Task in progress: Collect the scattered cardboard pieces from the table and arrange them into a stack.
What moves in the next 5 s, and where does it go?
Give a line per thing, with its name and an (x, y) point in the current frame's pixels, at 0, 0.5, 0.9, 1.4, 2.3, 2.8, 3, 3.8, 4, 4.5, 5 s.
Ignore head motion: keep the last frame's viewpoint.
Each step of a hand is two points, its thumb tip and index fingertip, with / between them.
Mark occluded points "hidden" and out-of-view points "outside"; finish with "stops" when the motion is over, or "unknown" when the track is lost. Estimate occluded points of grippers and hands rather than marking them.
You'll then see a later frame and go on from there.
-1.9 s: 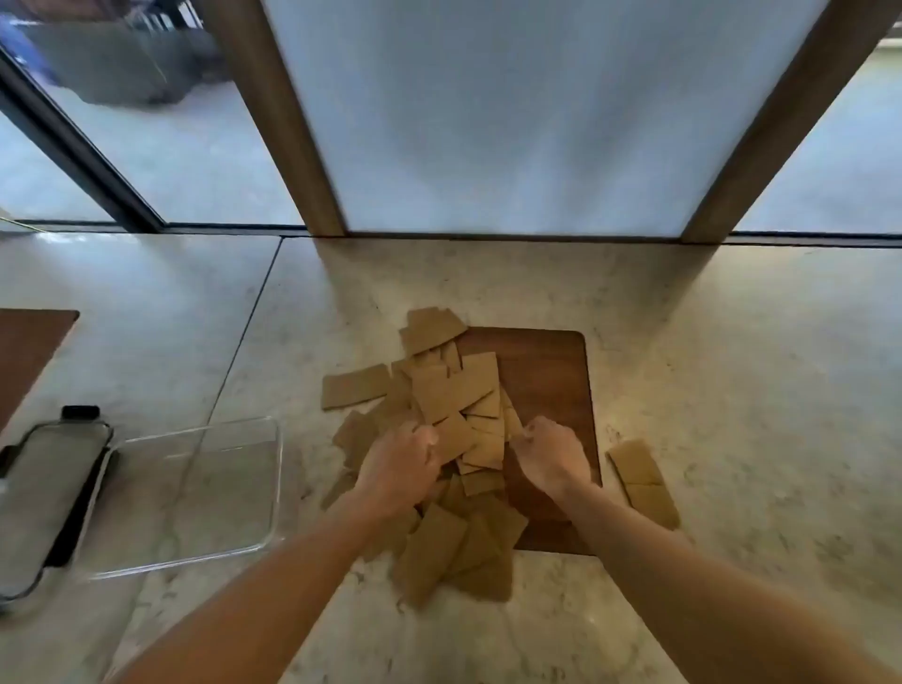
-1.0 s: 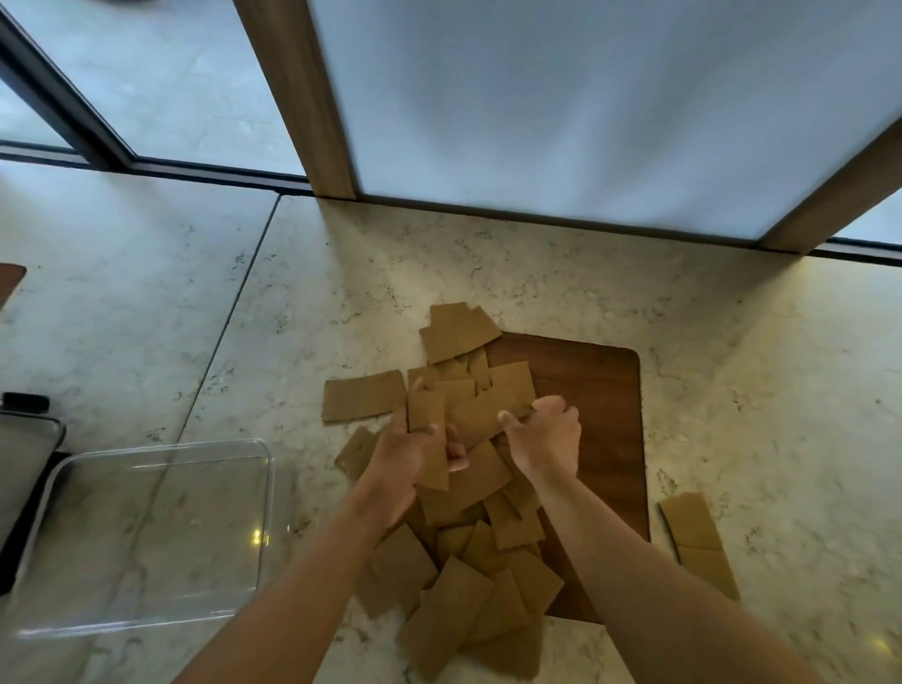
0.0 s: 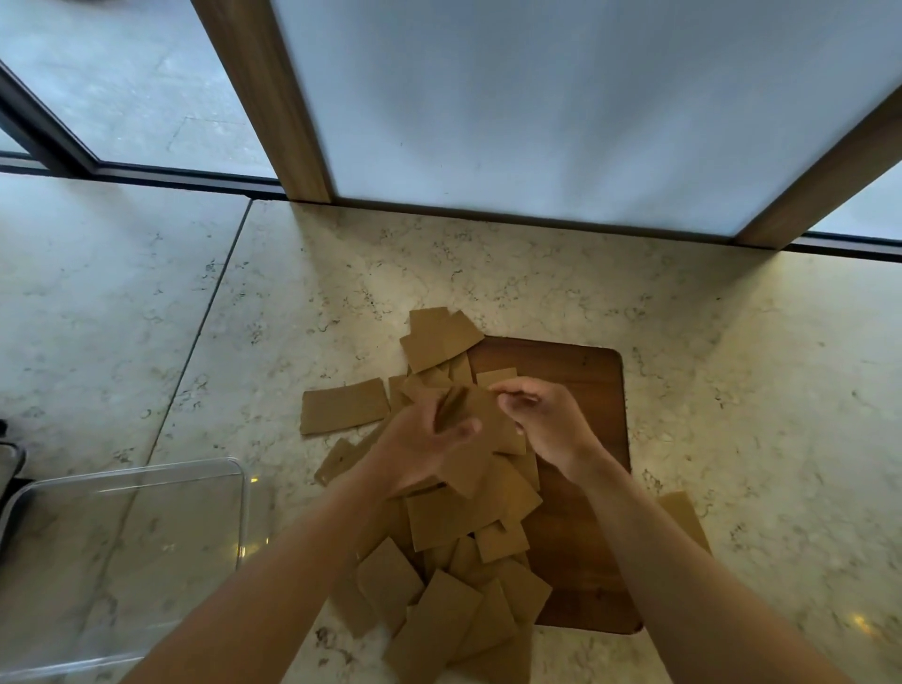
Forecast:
stack of brown cardboard sleeves: (454, 430) (406, 423) (404, 500) (380, 541) (460, 522) (428, 505) (387, 492) (438, 471) (438, 471) (449, 509) (433, 551)
left hand: (481, 418)/(470, 412) (422, 389)/(426, 375) (394, 479)/(406, 471) (399, 504)/(399, 481) (478, 510)/(480, 501) (464, 466)/(458, 469) (392, 483)/(403, 491) (455, 465)/(459, 414) (467, 442)/(459, 423) (470, 496)/(463, 478) (462, 500)/(460, 489)
right hand: (502, 399)/(489, 397) (541, 380)/(543, 394) (456, 492)/(503, 475) (490, 543)/(574, 481) (532, 471)/(536, 445) (502, 476)/(490, 489) (456, 462)/(461, 472) (498, 437)/(541, 413) (537, 424)/(561, 417) (515, 532)/(545, 493) (503, 513)/(514, 488)

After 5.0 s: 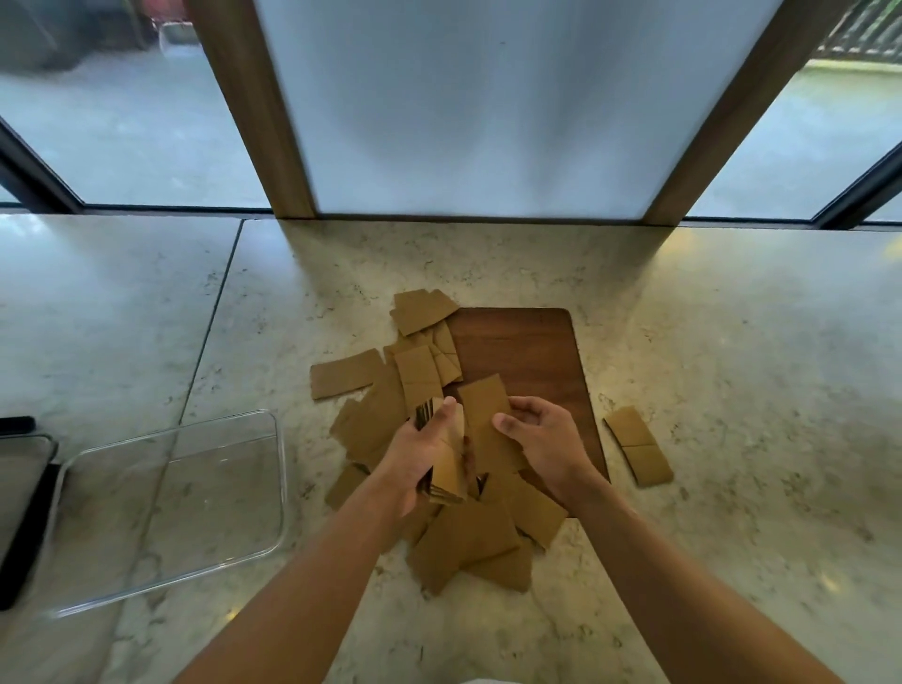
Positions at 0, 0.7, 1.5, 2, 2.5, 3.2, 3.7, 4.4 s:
stack of brown cardboard sleeves: (444, 450) (408, 471) (437, 475) (388, 492) (430, 522) (405, 518) (406, 528) (427, 522)
left hand: (464, 392)/(458, 411) (411, 412)/(408, 422) (446, 444)/(455, 446) (401, 445)/(389, 451) (447, 510)/(443, 472) (418, 513)/(411, 476) (428, 482)/(421, 480) (452, 512)/(445, 467)
right hand: (495, 416)/(500, 403) (524, 500)/(540, 499) (454, 485)/(452, 459) (445, 553)/(480, 485) (476, 466)/(471, 457) (477, 508)/(476, 503) (497, 503)/(504, 510) (473, 520)/(473, 445)

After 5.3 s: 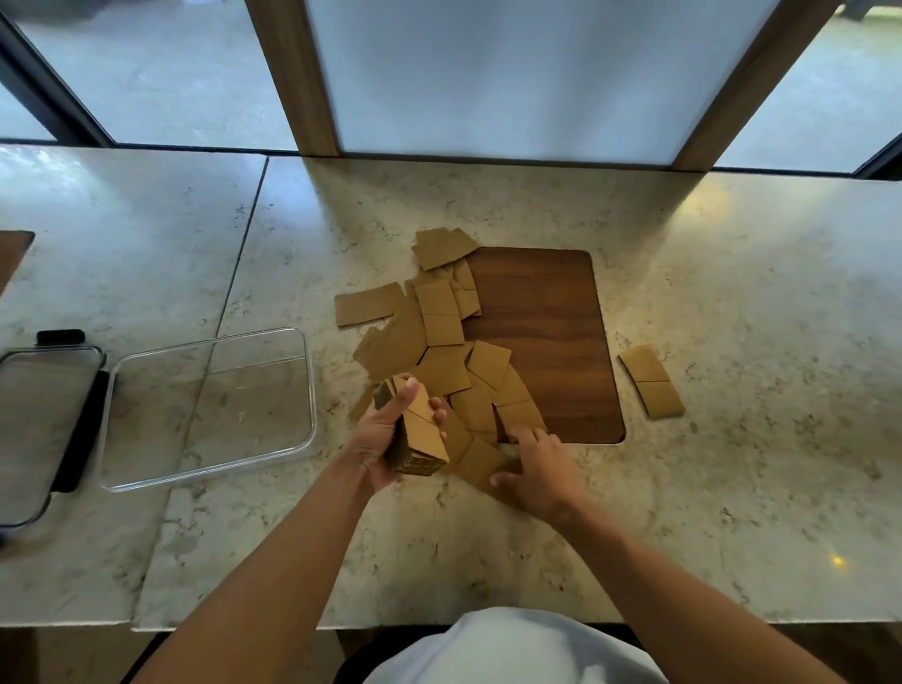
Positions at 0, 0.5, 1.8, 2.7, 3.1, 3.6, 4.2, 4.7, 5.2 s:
stack of brown cardboard sleeves: (416, 426) (422, 432) (405, 397) (389, 402) (397, 402) (417, 375) (391, 398) (407, 376) (389, 348)
left hand: (428, 385)/(422, 383) (443, 400)/(442, 387) (425, 386)/(414, 355) (420, 369)/(396, 371) (412, 392)/(405, 383) (439, 348)/(423, 348) (393, 389)/(394, 384) (424, 360)/(416, 361) (401, 330)/(380, 326)
right hand: (492, 475)/(505, 439) (486, 415)/(477, 420) (460, 390)/(463, 376) (464, 374)/(457, 395) (477, 370)/(507, 335) (547, 320)/(550, 309) (439, 398)/(441, 361) (429, 350)/(431, 364) (475, 294)/(479, 295)

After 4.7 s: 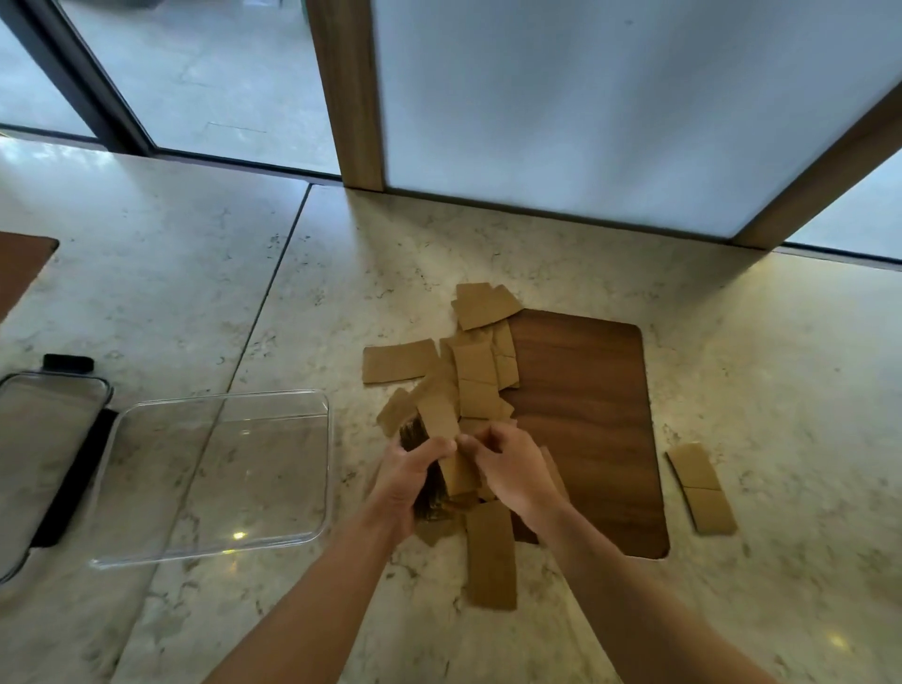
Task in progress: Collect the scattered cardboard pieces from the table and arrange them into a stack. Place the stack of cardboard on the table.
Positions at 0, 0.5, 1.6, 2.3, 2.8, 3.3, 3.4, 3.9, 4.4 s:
stack of brown cardboard sleeves: (437, 458) (422, 428) (600, 412) (587, 419) (567, 421) (729, 448) (743, 484) (715, 481) (699, 485)
left hand: (460, 446)/(448, 438) (439, 410)/(412, 394) (599, 370)/(576, 360) (564, 383)/(572, 370) (559, 388)/(571, 367) (632, 414)/(609, 375) (674, 452)/(656, 401) (712, 539)/(650, 441) (715, 539)/(664, 433)
right hand: (465, 433)/(465, 448) (517, 365)/(520, 364) (627, 403)/(648, 379) (629, 398)/(609, 390) (564, 434)/(577, 393) (730, 433)/(724, 425) (743, 464)/(732, 460) (720, 467)/(706, 448) (714, 464)/(703, 449)

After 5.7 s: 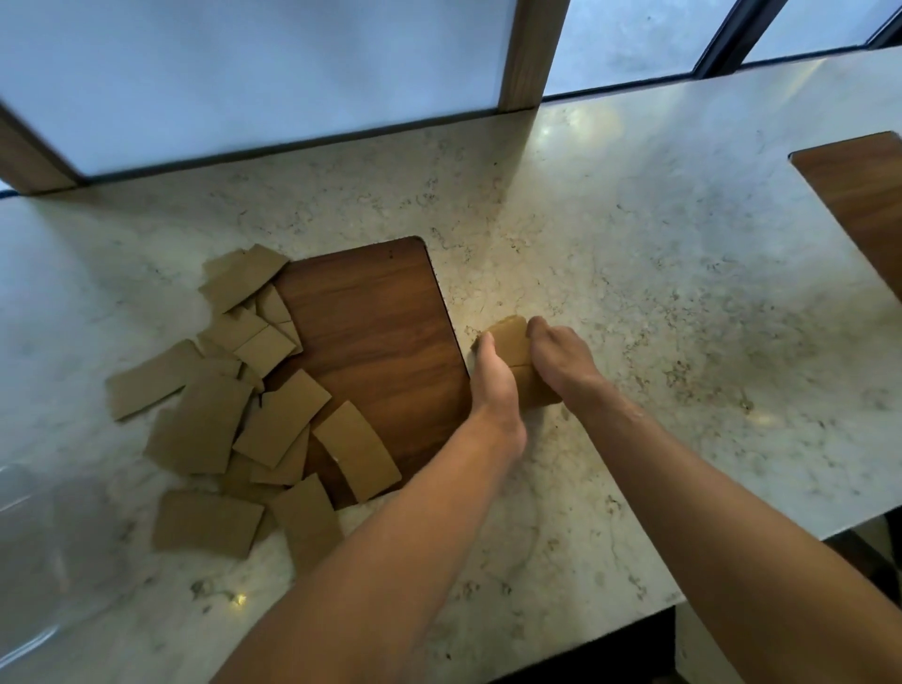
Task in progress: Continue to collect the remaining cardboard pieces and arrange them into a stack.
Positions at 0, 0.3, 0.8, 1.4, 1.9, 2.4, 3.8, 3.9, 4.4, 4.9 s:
stack of brown cardboard sleeves: hidden hidden hidden (195, 501) (208, 498) (167, 522) (205, 492) (217, 500) (172, 582) (142, 625)
brown cardboard sleeve: (307, 522) (307, 522) (307, 522) (307, 522) (307, 522) (307, 522) (307, 522) (307, 522) (281, 531) hidden
brown cardboard sleeve: (357, 450) (357, 450) (334, 457) hidden hidden hidden hidden hidden hidden hidden
brown cardboard sleeve: (282, 417) (282, 417) (282, 417) (273, 418) (301, 420) (225, 480) hidden hidden hidden hidden
left hand: (485, 329)/(520, 341) (434, 336)/(474, 351) (235, 484)/(255, 493) (193, 488)/(200, 467) (202, 466)/(223, 461) (171, 462)/(204, 454) (210, 459)/(203, 441) (198, 489)/(203, 460) (164, 555)/(166, 529) (151, 584)/(143, 549)
right hand: (538, 315)/(527, 349) (549, 322)/(543, 341) (336, 455)/(382, 411) (250, 432)/(302, 357) (302, 410)/(317, 406) (249, 473)/(215, 485) (240, 432)/(228, 448) (271, 438)/(284, 461) (287, 509)/(281, 525) (190, 563)/(212, 495)

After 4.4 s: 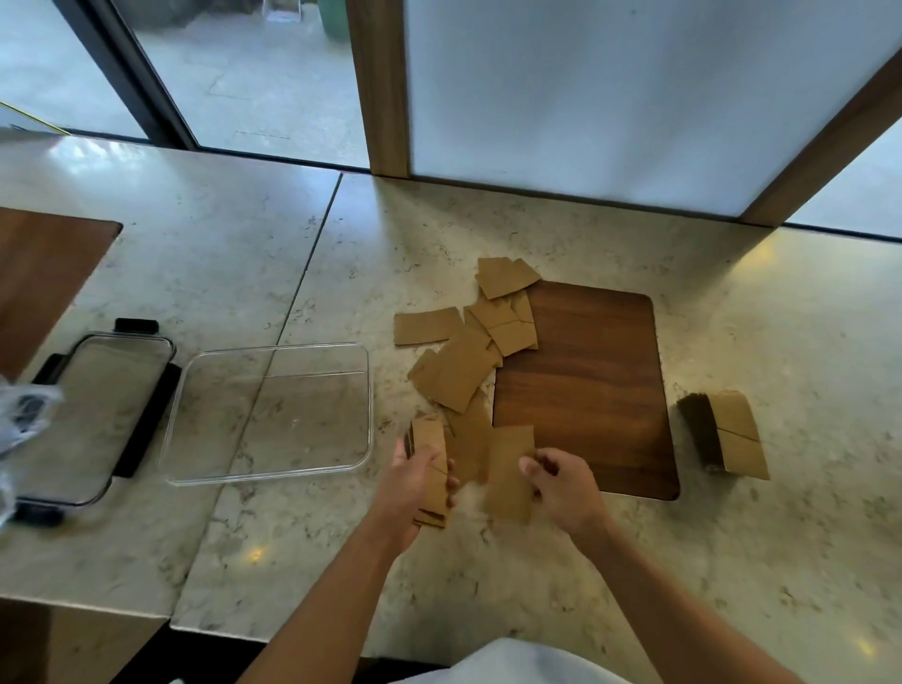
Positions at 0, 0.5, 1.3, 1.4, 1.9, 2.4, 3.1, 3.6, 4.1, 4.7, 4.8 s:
stack of brown cardboard sleeves: (430, 471) (401, 491) (415, 439) (423, 436) (461, 431) (464, 437) (452, 412) (447, 403) (429, 394) (458, 399) (460, 399)
left hand: (435, 448)/(433, 432) (414, 465)/(414, 438) (426, 399)/(418, 385) (438, 391)/(428, 388) (485, 401)/(467, 394) (472, 409)/(465, 402) (456, 353)/(466, 370) (472, 355)/(445, 355) (403, 343)/(415, 357) (461, 357)/(449, 346) (465, 358)/(450, 346)
right hand: (523, 458)/(515, 468) (433, 466)/(453, 425) (480, 438)/(499, 417) (503, 425)/(519, 413) (505, 416)/(492, 406) (479, 400)/(471, 388) (495, 368)/(484, 362) (495, 363)/(496, 353) (445, 368)/(491, 347) (499, 347)/(507, 327) (497, 350)/(501, 337)

